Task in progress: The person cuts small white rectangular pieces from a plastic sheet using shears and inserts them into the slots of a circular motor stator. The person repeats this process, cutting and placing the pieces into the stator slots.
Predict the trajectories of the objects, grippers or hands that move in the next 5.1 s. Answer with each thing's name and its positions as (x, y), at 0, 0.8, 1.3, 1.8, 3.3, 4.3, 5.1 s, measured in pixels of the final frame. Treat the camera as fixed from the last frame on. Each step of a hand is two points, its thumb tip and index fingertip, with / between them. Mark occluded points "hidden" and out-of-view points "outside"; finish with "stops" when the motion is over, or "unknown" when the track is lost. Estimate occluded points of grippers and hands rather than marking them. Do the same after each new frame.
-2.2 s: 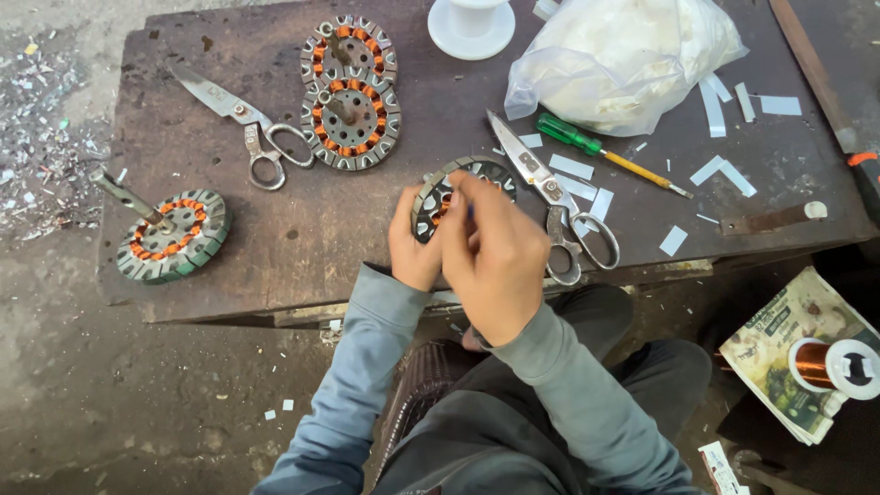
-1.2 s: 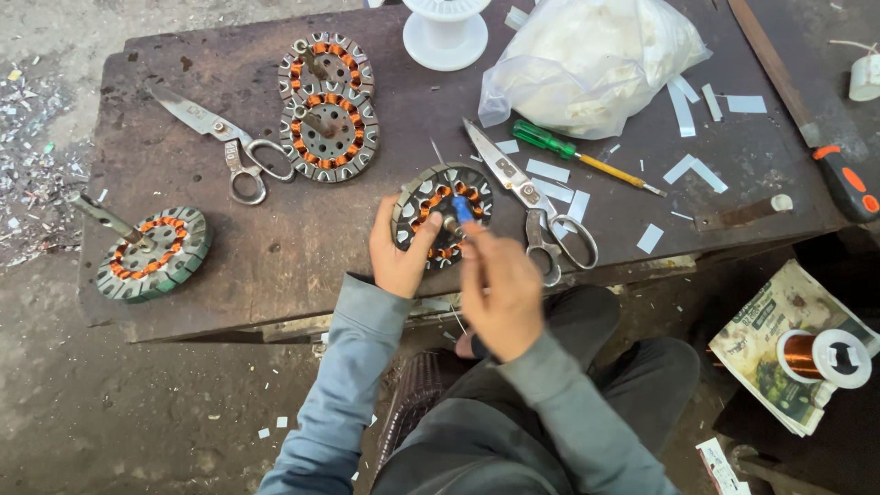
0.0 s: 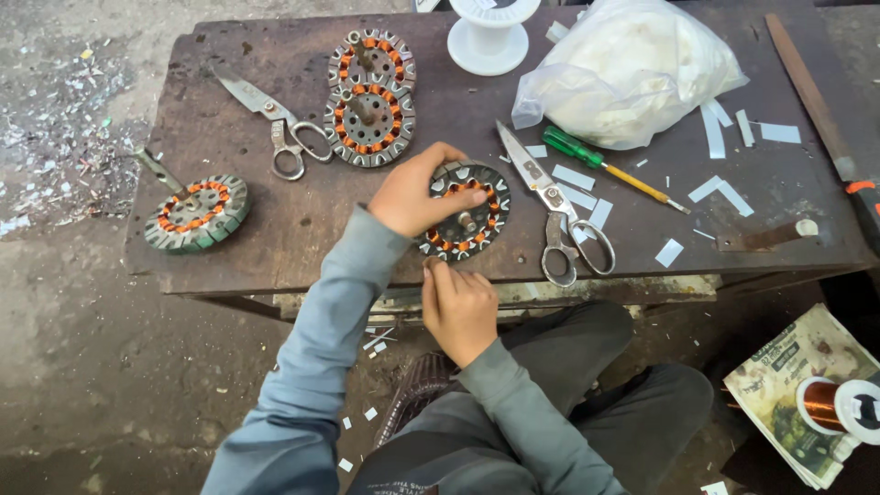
dark motor stator with copper coils: (462, 213) (468, 204) (485, 205) stops
small blue screwdriver: (472, 303) (441, 256) stops
large steel shears: (554, 201) (559, 200) (560, 223) (577, 275) (529, 315) (526, 310) (545, 310)
plastic bag of white pieces: (628, 74) (628, 74) (628, 74) (628, 74) (644, 51) (638, 55) (634, 102)
left hand: (479, 201)/(462, 166) (463, 205)/(444, 166) (522, 246)/(528, 231) (347, 214)/(339, 197) (612, 60)/(614, 56) (586, 77)/(602, 64) (374, 179)/(369, 168)
right hand: (427, 272)/(429, 264) (576, 259)/(593, 231) (562, 294)/(580, 260) (549, 338)/(566, 349) (508, 361)/(510, 363) (508, 359)/(512, 363) (516, 356)/(518, 355)

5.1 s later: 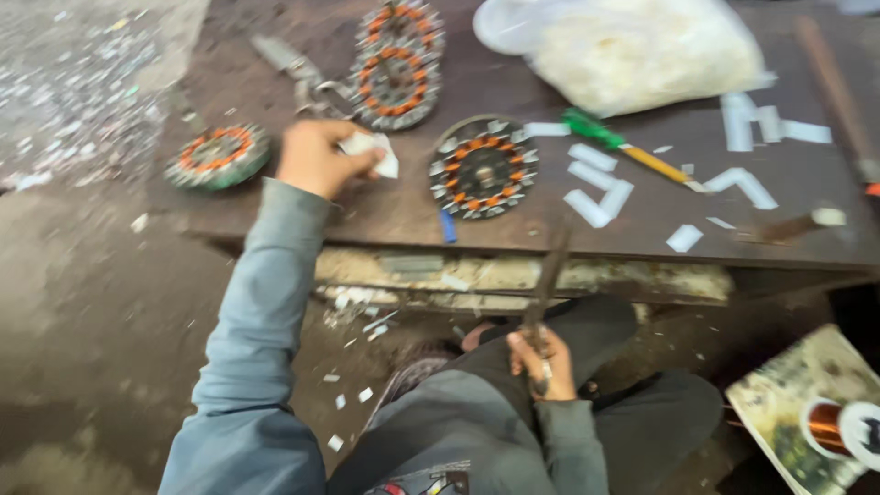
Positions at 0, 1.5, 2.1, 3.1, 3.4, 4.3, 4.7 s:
large steel shears: (542, 302) (420, 310) (414, 305) (418, 304) (500, 307) (583, 262) (592, 271)
bunch of small white plastic pieces: (371, 151) (342, 199) stops
small white plastic piece: hidden (396, 251) (395, 254) (400, 270) (388, 265) (500, 298) (504, 313)
left hand: (379, 155)/(374, 145) (394, 258)/(394, 245) (385, 258)/(385, 247) (396, 275)/(395, 264) (384, 271)/(386, 254) (486, 305)/(497, 291) (493, 319)/(497, 310)
right hand: (512, 342)/(515, 342) (393, 336)/(416, 342) (392, 341)/(419, 339) (398, 332)/(424, 342) (458, 320)/(476, 332) (501, 313)/(521, 295) (509, 323)/(532, 301)

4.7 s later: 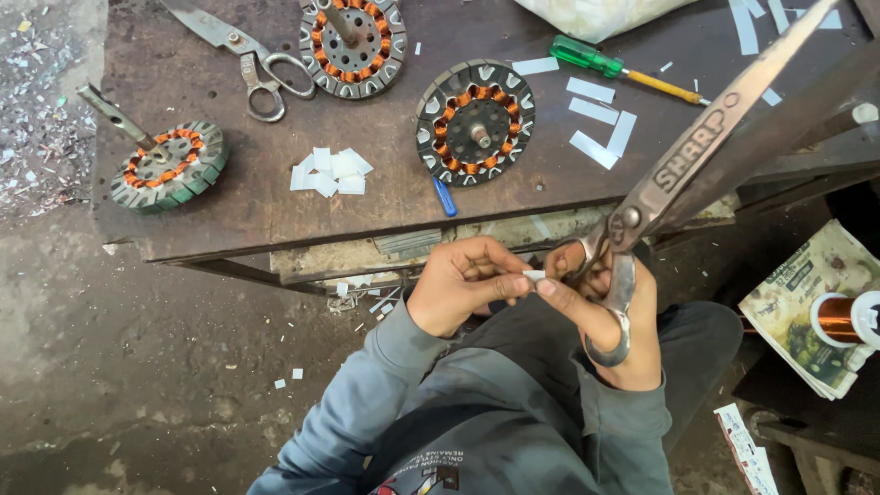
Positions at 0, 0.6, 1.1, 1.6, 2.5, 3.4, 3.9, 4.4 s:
large steel shears: (633, 217) (518, 297) (480, 312) (495, 312) (489, 312) (494, 320) (507, 316) (624, 193)
small white plastic piece: (533, 275) (470, 181) (459, 171) (487, 193) (461, 159) (491, 203) (506, 218) (458, 180)
left hand: (522, 283)/(523, 271) (471, 197)/(474, 168) (452, 176)/(451, 153) (480, 198)/(476, 161) (455, 171)/(465, 131) (485, 206)/(481, 177) (498, 223)/(492, 197) (455, 192)/(452, 172)
right hand: (544, 287)/(565, 259) (505, 358)/(486, 326) (484, 395)/(474, 369) (496, 404)/(475, 313) (485, 374)/(484, 373) (521, 399)/(477, 314) (504, 387)/(496, 368) (597, 220)/(644, 248)

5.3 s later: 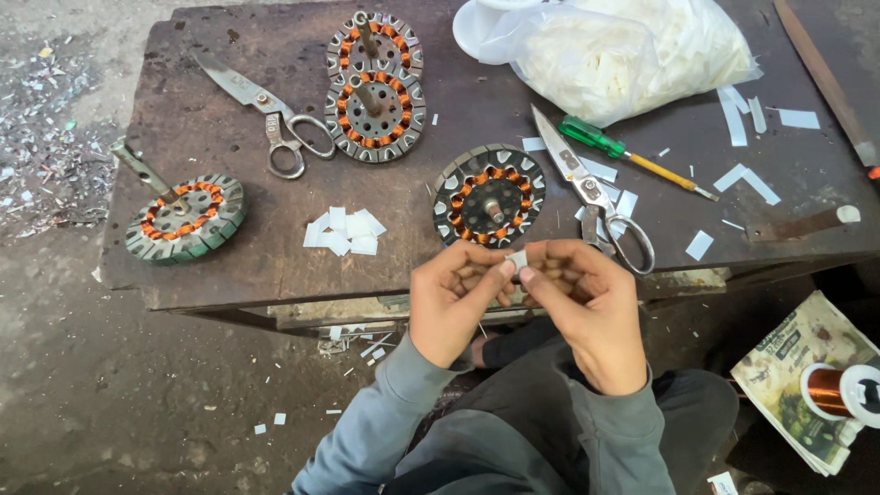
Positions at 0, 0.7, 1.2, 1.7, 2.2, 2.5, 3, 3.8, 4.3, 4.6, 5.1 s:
dark motor stator with copper coils: (488, 197) (488, 197) (488, 197) (454, 173) (439, 172) (445, 173) (473, 185) (517, 205) (529, 244) (553, 213) (658, 120)
small white plastic piece: (516, 261) (511, 283) (470, 257) (463, 211) (455, 166) (451, 139) hidden hidden hidden hidden hidden
left hand: (504, 270)/(508, 258) (502, 291)/(505, 289) (463, 254)/(453, 245) (443, 159)/(445, 133) (438, 158)/(438, 129) (435, 159)/(437, 133) (461, 167)/(453, 149) (503, 220)/(505, 192) (499, 258)/(513, 231) (540, 259)/(556, 227) (236, 292)/(217, 275)
right hand: (530, 275)/(526, 253) (520, 285)/(520, 272) (469, 258)/(477, 237) (458, 144)/(470, 136) (448, 142)/(453, 140) (447, 148)/(456, 127) (478, 159)/(478, 131) (555, 165)/(561, 184) (500, 195)/(519, 225) (568, 176)/(565, 208) (609, 128)/(631, 146)

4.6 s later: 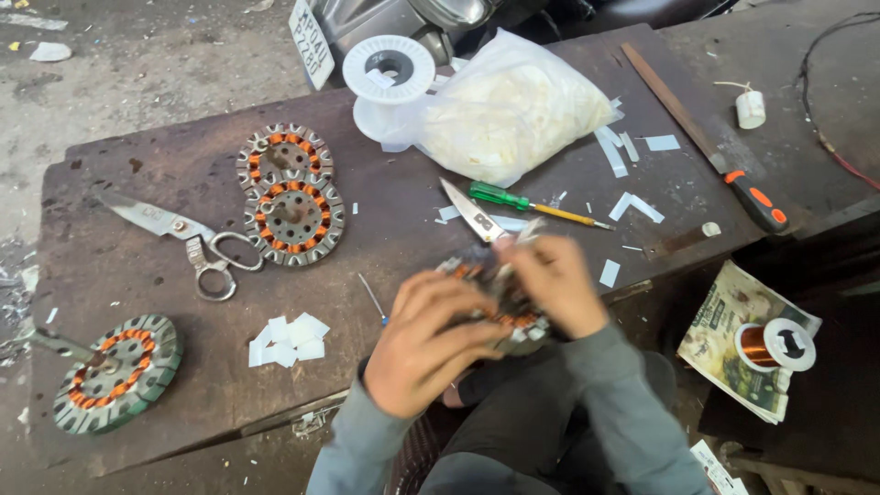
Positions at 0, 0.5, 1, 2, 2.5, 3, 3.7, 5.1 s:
dark motor stator with copper coils: (495, 302) (586, 172) (600, 176) (627, 184) stops
green-edged motor stator with copper coils: (118, 373) (118, 373) (149, 336) (481, 309) (446, 315) (477, 337) (441, 295) (443, 303)
large steel shears: (484, 224) (484, 224) (484, 224) (484, 224) (484, 224) (484, 224) (516, 253) (548, 345)
left hand: (490, 356)/(500, 326) (174, 444)/(147, 432) (91, 364)/(136, 344) (452, 357)/(454, 315) (474, 358)/(431, 295) (459, 351)/(470, 316) (433, 287)/(407, 271) (322, 284)/(313, 277)
right hand: (504, 247)/(507, 274) (533, 188)/(556, 200) (553, 253)/(567, 259) (467, 353)/(459, 327) (474, 330)/(464, 309) (496, 324)/(485, 320) (529, 267)/(533, 246) (551, 374)/(536, 392)

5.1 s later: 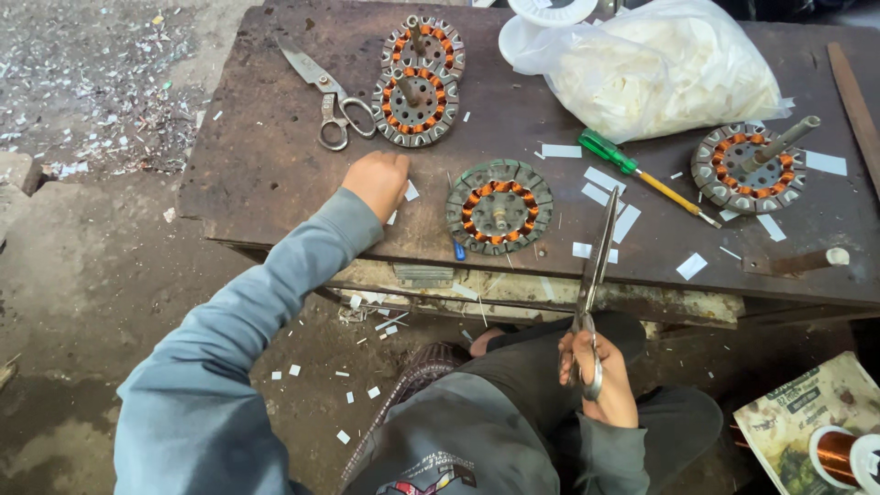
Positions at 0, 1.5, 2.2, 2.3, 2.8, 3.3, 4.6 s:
large steel shears: (588, 296) (551, 305) (442, 256) (417, 254) (410, 265) (434, 299) (449, 317)
small white plastic piece: hidden (534, 252) (435, 273) (423, 282) (424, 285) (360, 159) (397, 177)
left hand: (405, 184)/(401, 174) (527, 264)/(532, 234) (423, 282)/(430, 262) (411, 293)/(416, 275) (404, 300)/(407, 286) (357, 173)/(348, 141) (405, 187)/(406, 157)
right hand: (584, 334)/(564, 350) (509, 347)/(526, 335) (444, 288)/(459, 257) (437, 293)/(446, 263) (444, 293)/(451, 269) (472, 303)/(458, 327) (490, 383)/(460, 343)

